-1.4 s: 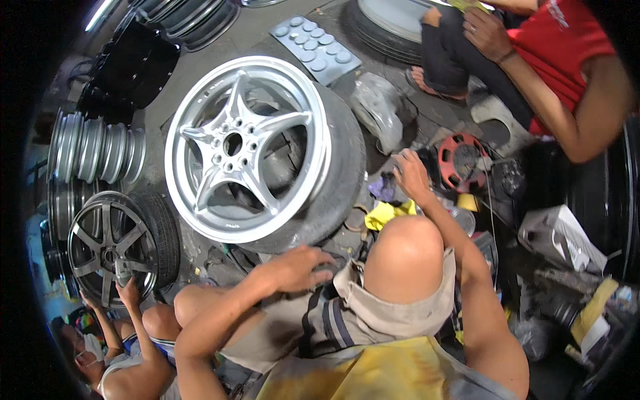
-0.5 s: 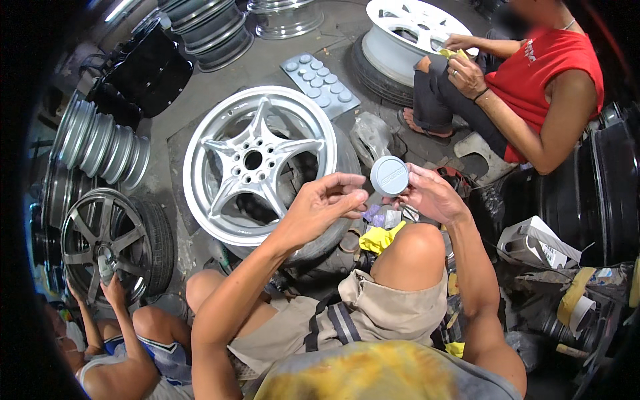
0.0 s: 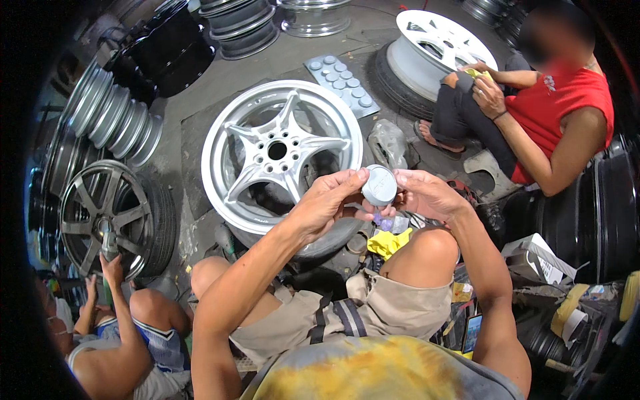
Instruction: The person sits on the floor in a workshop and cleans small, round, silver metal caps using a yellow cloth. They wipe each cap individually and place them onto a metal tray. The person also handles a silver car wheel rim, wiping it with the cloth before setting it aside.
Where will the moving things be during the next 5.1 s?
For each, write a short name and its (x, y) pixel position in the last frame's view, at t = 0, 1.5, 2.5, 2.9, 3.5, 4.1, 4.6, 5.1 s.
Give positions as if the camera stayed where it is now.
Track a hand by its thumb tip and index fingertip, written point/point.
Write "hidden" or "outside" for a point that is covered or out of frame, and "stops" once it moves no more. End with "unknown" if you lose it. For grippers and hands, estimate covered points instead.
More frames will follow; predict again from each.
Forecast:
clear plastic bag: (389, 144) (409, 160) (394, 242) (401, 245) stops
left hand: (363, 172)/(378, 181) (320, 356)/(333, 300) (361, 246)/(369, 223) (367, 261)/(375, 227) (368, 255)/(374, 229) (363, 256)/(368, 226) (369, 253)/(375, 221) (362, 259)/(373, 222)
right hand: (401, 177)/(382, 186) (438, 150)/(443, 158) (432, 230)/(434, 230) (385, 237)/(385, 224) (390, 247)/(392, 244) (399, 243)/(395, 235) (401, 255)/(403, 252) (384, 227)/(383, 219)

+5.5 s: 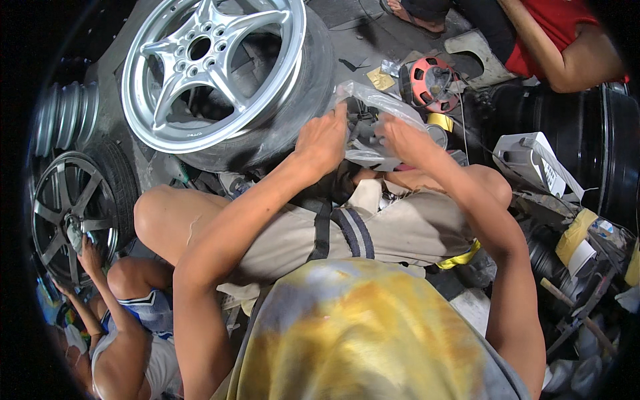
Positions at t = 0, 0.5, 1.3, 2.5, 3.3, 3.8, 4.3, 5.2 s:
clear plastic bag: (377, 125) (370, 133) (373, 137) (377, 133) (375, 131) (379, 129) (387, 118) (398, 76)
small piece of sandpaper: hidden hidden hidden hidden hidden hidden (390, 123) (431, 86)
left hand: (331, 138)/(335, 105) (329, 161)/(336, 116) (327, 168)/(335, 127) (342, 157)/(352, 120) (344, 133)/(332, 132) (348, 131)/(337, 129) (356, 114)/(343, 114) (378, 82)/(363, 66)
right hand: (384, 144)/(379, 131) (372, 167)/(364, 158) (362, 141)/(351, 128) (363, 147)/(369, 117) (391, 164)/(392, 159) (362, 130)/(369, 125) (392, 116)/(394, 108) (440, 94)/(441, 86)

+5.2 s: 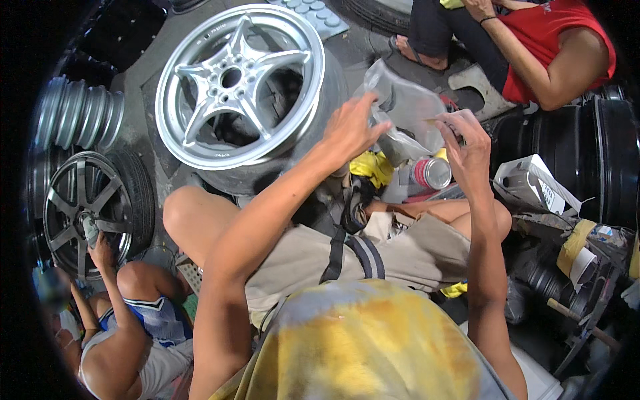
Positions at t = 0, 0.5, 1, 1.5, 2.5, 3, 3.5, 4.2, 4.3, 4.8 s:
round silver center cap: hidden (347, 123) (268, 108) (228, 120) (249, 107) (242, 117) (243, 116) (253, 110) (247, 108) (277, 124)
clear plastic bag: (405, 113) (407, 95) stops
small piece of sandpaper: (433, 120) (385, 107) (300, 91) (252, 103) (262, 106) (261, 94) (310, 83) (247, 94) (228, 101) (275, 105)
left hand: (388, 119)/(375, 104) (386, 121)/(383, 115) (303, 101)/(301, 97) (257, 108)/(256, 113) (261, 103)/(257, 115) (222, 63)/(264, 87) (185, 72)/(257, 91) (195, 72)/(258, 86) (203, 70)/(259, 82) (241, 120)/(272, 87)
right hand: (440, 127)/(441, 120) (391, 107)/(388, 100) (303, 83)/(301, 83) (264, 105)/(253, 93) (271, 105)/(261, 88) (290, 98)/(293, 83) (306, 77)/(306, 61) (275, 98)/(253, 84) (261, 114)/(236, 102) (295, 108)/(274, 85)

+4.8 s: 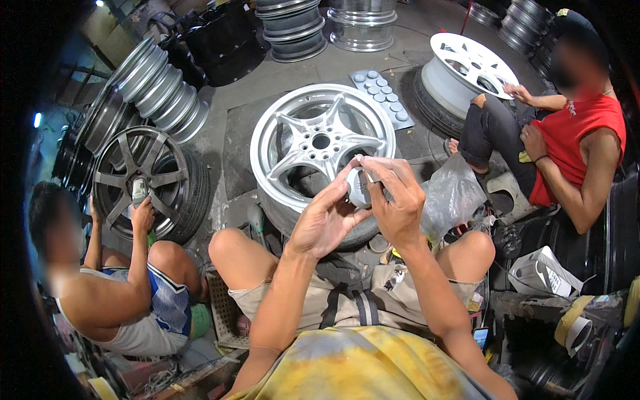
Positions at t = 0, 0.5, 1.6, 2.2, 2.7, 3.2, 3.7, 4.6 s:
round silver center cap: (359, 187) (340, 211) (331, 222) (349, 223) (358, 221) (360, 221) (358, 216) (353, 214)
small piece of sandpaper: (364, 174) (354, 210) (341, 225) (360, 211) (355, 208) (356, 208) (357, 208) hidden
left hand: (339, 175)/(361, 161) (320, 191)/(354, 200) (316, 199)/(342, 210) (334, 198)/(356, 211) (350, 197)/(366, 206) (351, 195)/(365, 208) (347, 195)/(364, 210) (342, 189)/(363, 206)
right hand: (374, 180)/(369, 160) (354, 230)/(352, 209) (347, 245)/(343, 218) (368, 225)/(364, 214) (363, 224)/(361, 211) (369, 222)/(363, 210) (359, 240)/(352, 218) (366, 228)/(363, 213)

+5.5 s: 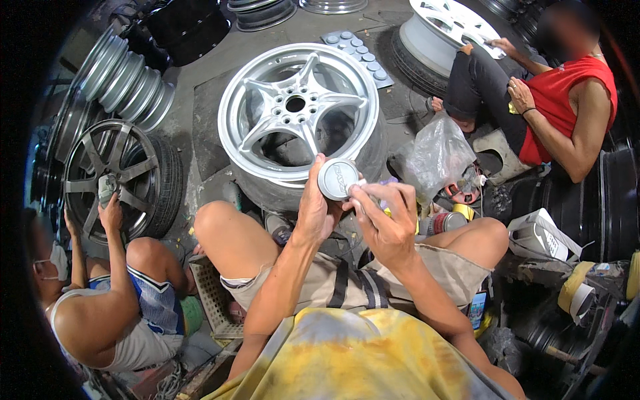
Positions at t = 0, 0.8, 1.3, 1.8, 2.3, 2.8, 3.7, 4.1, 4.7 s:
small piece of sandpaper: (357, 186) (346, 169) (351, 170) (355, 170) (359, 171) (357, 181) (354, 201) (345, 182) (358, 183)
left hand: (315, 154)/(349, 164) (321, 164)/(347, 167) (315, 156)/(344, 160) (323, 157)/(341, 163) (318, 158)/(351, 161) (331, 158)/(346, 173) (323, 155)/(344, 164) (320, 156)/(344, 165) (328, 154)/(351, 159)
right hand: (358, 200)/(355, 182) (349, 188)/(344, 173) (348, 193)/(345, 179) (353, 196)/(346, 180) (365, 181)/(361, 169) (358, 192)/(359, 175) (354, 217)/(353, 203) (352, 191)/(349, 179) (363, 191)/(360, 175)

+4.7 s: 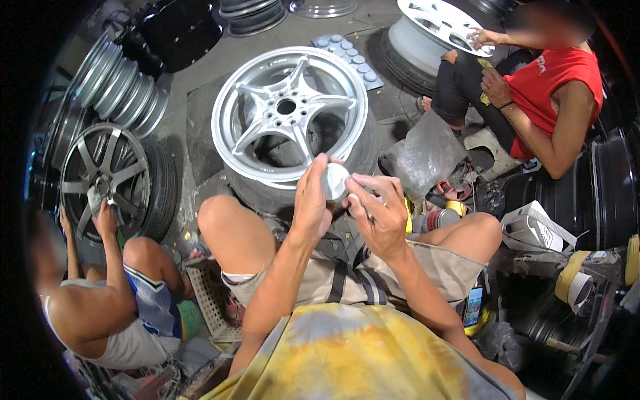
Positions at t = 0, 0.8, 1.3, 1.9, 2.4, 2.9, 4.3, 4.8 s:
round silver center cap: (335, 181) (344, 182) (338, 182) (338, 183) (335, 183) (333, 183) (199, 151) (194, 132)
small piece of sandpaper: (349, 180) (355, 175) (359, 183) (366, 177) (371, 173) hidden hidden (367, 66)
silver five-spoke wheel rim: (290, 116) (290, 116) (290, 116) (290, 116) (290, 116) (290, 116) (287, 118) (277, 102)
left hand: (319, 154)/(341, 157) (312, 157)/(350, 162) (313, 156)/(351, 159) (315, 159)/(347, 164) (304, 156)/(346, 162) (304, 157)/(354, 166) (210, 131)/(210, 143) (204, 116)/(204, 119)
right hand: (354, 188)/(351, 172) (355, 195)/(351, 179) (361, 198)/(358, 180) (355, 202)/(349, 186) (374, 195)/(370, 181) (349, 190)/(342, 175) (364, 80)/(370, 91) (350, 70)/(356, 73)

